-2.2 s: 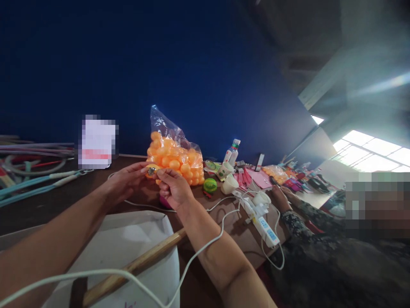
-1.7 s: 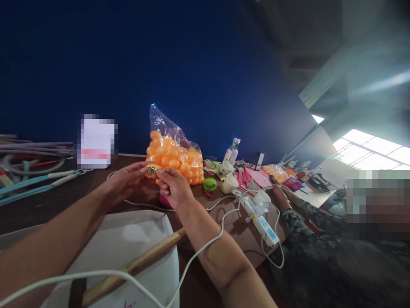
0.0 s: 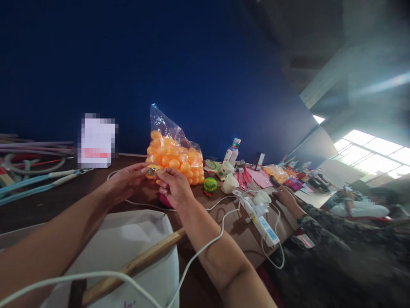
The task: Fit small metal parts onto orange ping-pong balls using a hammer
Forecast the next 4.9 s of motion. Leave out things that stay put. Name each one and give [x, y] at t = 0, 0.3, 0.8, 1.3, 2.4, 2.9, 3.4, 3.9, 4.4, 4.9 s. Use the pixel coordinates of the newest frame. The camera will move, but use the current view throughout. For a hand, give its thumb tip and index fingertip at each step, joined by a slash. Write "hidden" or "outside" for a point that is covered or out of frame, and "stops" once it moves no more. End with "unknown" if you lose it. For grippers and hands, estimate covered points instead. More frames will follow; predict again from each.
orange ball with shiny metal cap: [152, 171] [152, 172] [152, 171] [144, 166] [141, 163] stops
wooden-handled hammer: [142, 261] [142, 261] [142, 261] [150, 258] [169, 178] [170, 176] [171, 176] [169, 177] stops
left hand: [149, 170]/[155, 166] [150, 171]/[156, 167] [150, 170]/[156, 165] [138, 165]/[145, 162] [134, 163]/[138, 158] [136, 162]/[139, 158] [140, 163]/[141, 157] stops
right hand: [157, 171]/[161, 174] [157, 172]/[161, 174] [158, 167]/[163, 172] [130, 299]/[136, 270] [165, 177]/[166, 181] stops

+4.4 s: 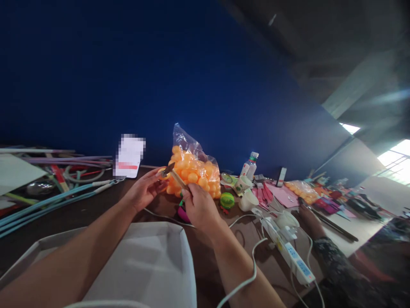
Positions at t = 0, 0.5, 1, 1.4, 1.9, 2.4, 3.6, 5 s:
wooden-handled hammer: [188, 190] [187, 191] [187, 191] [187, 191] [186, 192] [188, 191] [185, 207] [164, 267]
right hand: [185, 191]/[185, 194] [185, 191]/[184, 194] [185, 191]/[184, 194] [185, 191]/[184, 193] [185, 192]/[184, 195] [185, 191]/[184, 194] [176, 209]/[177, 212] [189, 200]/[188, 205]

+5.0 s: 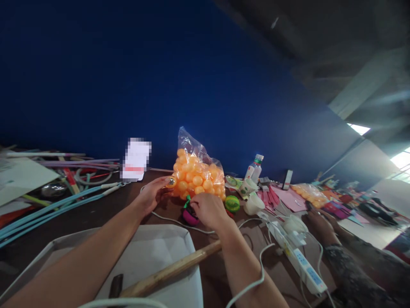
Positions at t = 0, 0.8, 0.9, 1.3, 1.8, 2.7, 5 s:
orange ball with shiny metal cap: [172, 182] [171, 183] [171, 182] [171, 183] [170, 181] [172, 180] [180, 187]
left hand: [170, 181]/[172, 178] [171, 182]/[173, 179] [172, 181]/[173, 179] [171, 181]/[172, 179] [169, 179]/[171, 177] [170, 180]/[174, 175] [178, 188]/[182, 183]
right hand: [195, 203]/[194, 208] [196, 213]/[195, 214] [197, 213]/[195, 214] [195, 209]/[195, 210] [196, 194]/[194, 194] [185, 190]/[186, 189] [184, 189]/[186, 191]

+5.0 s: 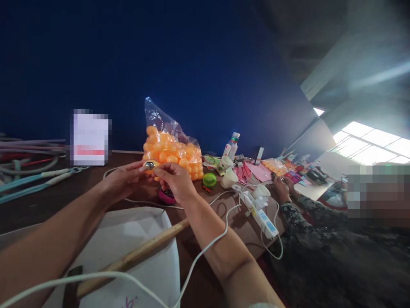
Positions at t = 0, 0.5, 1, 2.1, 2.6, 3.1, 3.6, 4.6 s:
orange ball with shiny metal cap: [150, 167] [150, 167] [150, 167] [150, 167] [150, 168] [151, 168] [148, 165] [138, 158]
wooden-handled hammer: [136, 254] [136, 254] [136, 254] [136, 254] [136, 254] [136, 254] [136, 254] [154, 209]
left hand: [148, 169]/[154, 163] [148, 168]/[154, 163] [148, 169]/[154, 164] [148, 169]/[155, 164] [148, 170]/[154, 166] [149, 171]/[155, 167] [145, 165]/[151, 162] [133, 159]/[137, 156]
right hand: [154, 169]/[157, 170] [154, 169]/[157, 171] [154, 169]/[156, 171] [154, 169]/[157, 172] [153, 169]/[157, 173] [154, 170]/[160, 171] [149, 170]/[156, 173] [140, 219]/[145, 218]

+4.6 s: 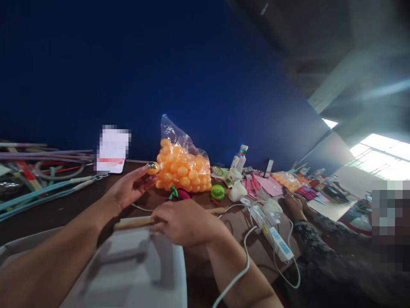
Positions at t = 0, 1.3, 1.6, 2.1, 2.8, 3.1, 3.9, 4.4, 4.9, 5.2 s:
wooden-handled hammer: [168, 219] [177, 185] [174, 187] [174, 185] [174, 185] [174, 185] [177, 206] [149, 256] [152, 254] [152, 254]
right hand: [152, 228]/[157, 228] [172, 185]/[173, 190] [171, 186]/[171, 190] [171, 186]/[171, 190] [171, 186]/[171, 190] [171, 185]/[172, 190] [163, 214]/[163, 211] [134, 280]/[133, 268] [183, 191]/[182, 194] [181, 198]/[182, 200]

